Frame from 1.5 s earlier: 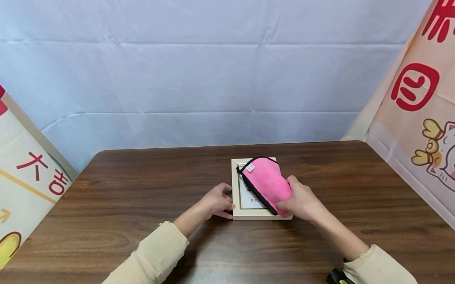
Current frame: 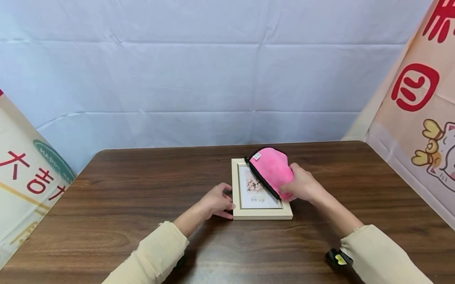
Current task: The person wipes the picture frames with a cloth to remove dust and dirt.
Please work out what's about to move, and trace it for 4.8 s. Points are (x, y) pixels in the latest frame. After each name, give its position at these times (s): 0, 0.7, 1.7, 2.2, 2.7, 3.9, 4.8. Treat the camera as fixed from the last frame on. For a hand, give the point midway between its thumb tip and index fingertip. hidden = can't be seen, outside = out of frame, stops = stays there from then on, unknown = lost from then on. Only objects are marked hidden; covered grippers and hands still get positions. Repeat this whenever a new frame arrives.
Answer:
pink cloth with black trim: (272, 171) (274, 184) (266, 175) (263, 169) (261, 174) (258, 168) (257, 181)
right hand: (288, 182) (291, 195) (284, 183) (278, 179) (277, 184) (273, 177) (271, 191)

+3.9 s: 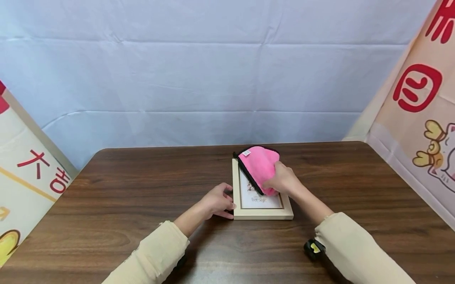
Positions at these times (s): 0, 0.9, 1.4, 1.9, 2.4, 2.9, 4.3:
pink cloth with black trim: (259, 168) (258, 181) (257, 186) (255, 175) (255, 181) (251, 186) (259, 181)
right hand: (274, 177) (272, 191) (271, 198) (268, 185) (267, 192) (262, 198) (276, 190)

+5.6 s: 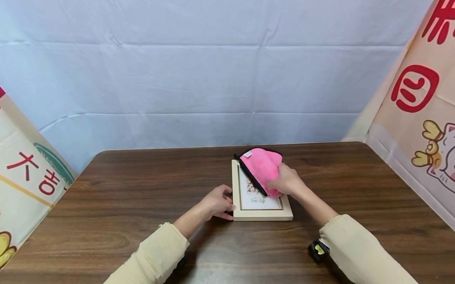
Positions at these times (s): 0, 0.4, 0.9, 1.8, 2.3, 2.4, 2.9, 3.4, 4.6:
pink cloth with black trim: (262, 170) (261, 174) (268, 187) (267, 181) (266, 167) (266, 167) (265, 172) (261, 180) (251, 174)
left hand: (240, 200) (239, 200) (240, 200) (240, 200) (240, 200) (240, 200) (240, 200) (240, 200) (220, 187)
right hand: (278, 180) (279, 183) (286, 198) (283, 191) (280, 177) (280, 176) (280, 180) (277, 188) (264, 184)

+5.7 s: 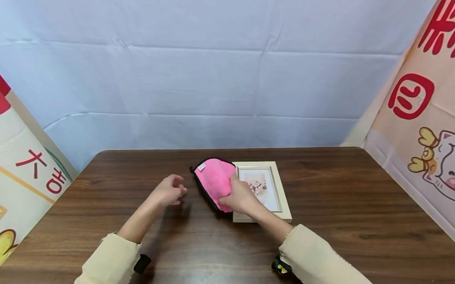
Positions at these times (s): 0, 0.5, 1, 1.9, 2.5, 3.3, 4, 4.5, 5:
left hand: (190, 185) (188, 186) (194, 186) (213, 183) (222, 191) (218, 191) (211, 191) (206, 186) (211, 196)
right hand: (229, 194) (220, 202) (238, 192) (282, 182) (290, 187) (286, 194) stops

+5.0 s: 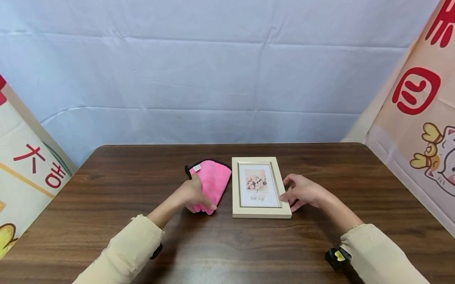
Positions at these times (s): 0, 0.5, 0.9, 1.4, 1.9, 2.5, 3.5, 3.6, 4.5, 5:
pink cloth with black trim: (210, 184) (211, 184) (210, 183) (211, 179) (218, 178) (224, 181) (233, 174) (233, 173) (233, 175) (233, 187)
left hand: (211, 192) (207, 191) (207, 191) (206, 185) (213, 183) (221, 186) (229, 178) (229, 178) (229, 180) (231, 198)

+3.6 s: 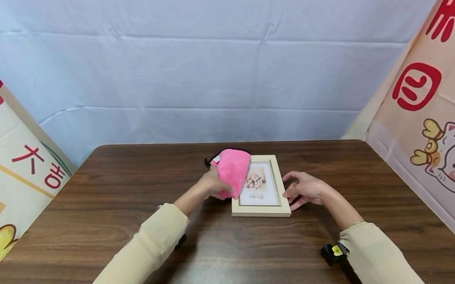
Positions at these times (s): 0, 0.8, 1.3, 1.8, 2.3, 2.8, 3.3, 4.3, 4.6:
pink cloth with black trim: (232, 172) (232, 174) (232, 186) (231, 177) (231, 169) (231, 183) (231, 188) (227, 165) (228, 170)
left hand: (228, 176) (228, 179) (230, 197) (231, 186) (233, 179) (232, 193) (231, 199) (228, 174) (229, 179)

